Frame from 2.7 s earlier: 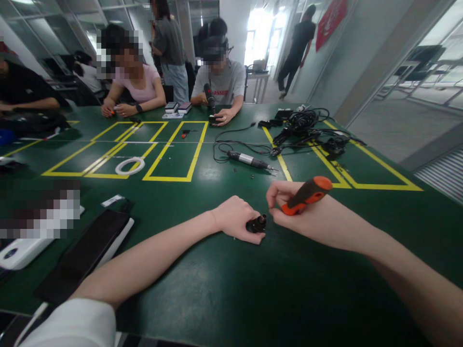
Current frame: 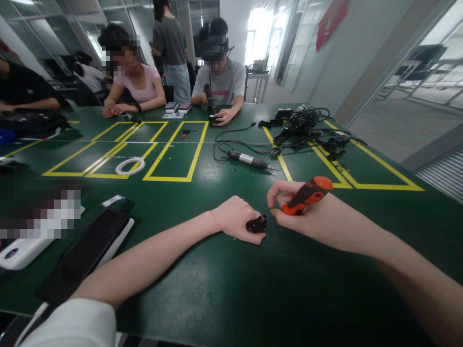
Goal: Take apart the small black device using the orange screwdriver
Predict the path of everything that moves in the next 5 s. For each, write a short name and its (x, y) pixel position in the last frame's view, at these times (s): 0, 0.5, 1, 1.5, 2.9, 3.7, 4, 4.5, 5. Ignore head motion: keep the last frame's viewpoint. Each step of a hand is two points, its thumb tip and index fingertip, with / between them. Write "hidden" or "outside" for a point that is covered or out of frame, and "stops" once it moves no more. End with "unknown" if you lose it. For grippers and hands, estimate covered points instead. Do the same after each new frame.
orange and black screwdriver: (300, 200) (293, 199) (297, 202) (295, 205) (302, 208) (299, 213) (299, 206) (299, 204) (289, 214)
right hand: (276, 216)/(274, 211) (277, 218)/(270, 210) (275, 218)/(268, 209) (275, 222)/(273, 211) (274, 216)/(278, 219) (279, 220)/(274, 219) (280, 215)/(276, 227) (281, 215)/(274, 222) (277, 220)/(270, 230)

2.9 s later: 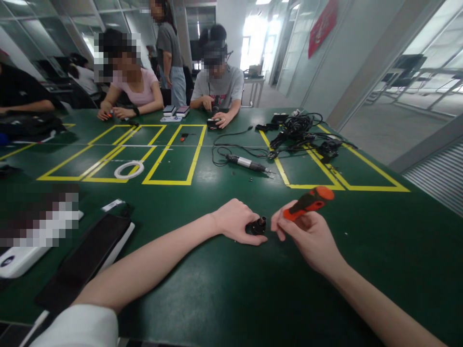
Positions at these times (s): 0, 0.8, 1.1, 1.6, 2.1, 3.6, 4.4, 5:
orange and black screwdriver: (298, 209) (296, 215) (296, 208) (296, 205) (287, 216) (295, 196) (289, 211) (292, 207)
right hand: (272, 218)/(276, 221) (277, 221)/(272, 221) (278, 217)/(274, 229) (279, 217)/(273, 223) (275, 221)/(268, 232) (279, 214)/(270, 210) (275, 219)/(275, 231) (278, 218)/(269, 221)

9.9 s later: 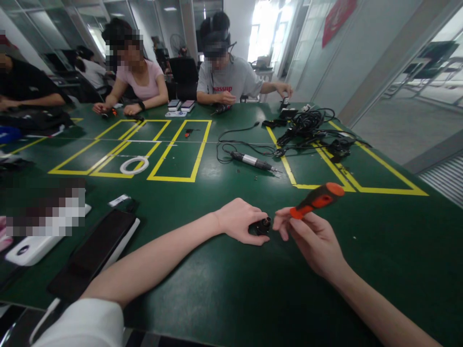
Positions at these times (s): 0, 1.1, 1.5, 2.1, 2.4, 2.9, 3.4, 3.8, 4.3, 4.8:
orange and black screwdriver: (305, 207) (310, 207) (302, 207) (304, 208) (307, 214) (307, 222) (312, 217) (304, 210) (306, 208) (306, 205)
left hand: (268, 242)/(258, 228) (274, 243)/(263, 222) (274, 243)/(268, 214) (264, 242)/(270, 216) (264, 234)/(272, 221) (265, 233)/(269, 219) (266, 234)/(267, 223) (265, 232)/(268, 219) (265, 231)/(268, 217) (264, 230)/(267, 215)
right hand: (289, 220)/(277, 217) (289, 222)/(282, 215) (285, 218)/(276, 221) (284, 218)/(279, 219) (286, 221)/(286, 223) (285, 226)/(282, 221) stops

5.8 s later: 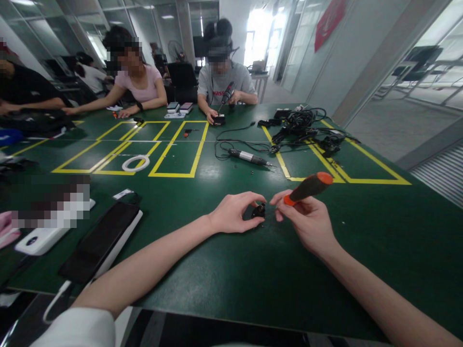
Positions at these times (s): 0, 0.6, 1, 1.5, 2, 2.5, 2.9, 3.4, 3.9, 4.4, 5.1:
orange and black screwdriver: (299, 195) (295, 188) (296, 192) (298, 195) (301, 196) (303, 195) (294, 187) (295, 187) (292, 190) (297, 191) (294, 194)
left hand: (261, 220)/(265, 204) (267, 225)/(257, 212) (267, 228)/(255, 214) (267, 231)/(251, 215) (265, 229)/(257, 214) (265, 228)/(258, 214) (265, 229)/(258, 214) (264, 229)/(258, 213) (264, 226)/(262, 213) (263, 226)/(263, 213) (261, 223)/(263, 213)

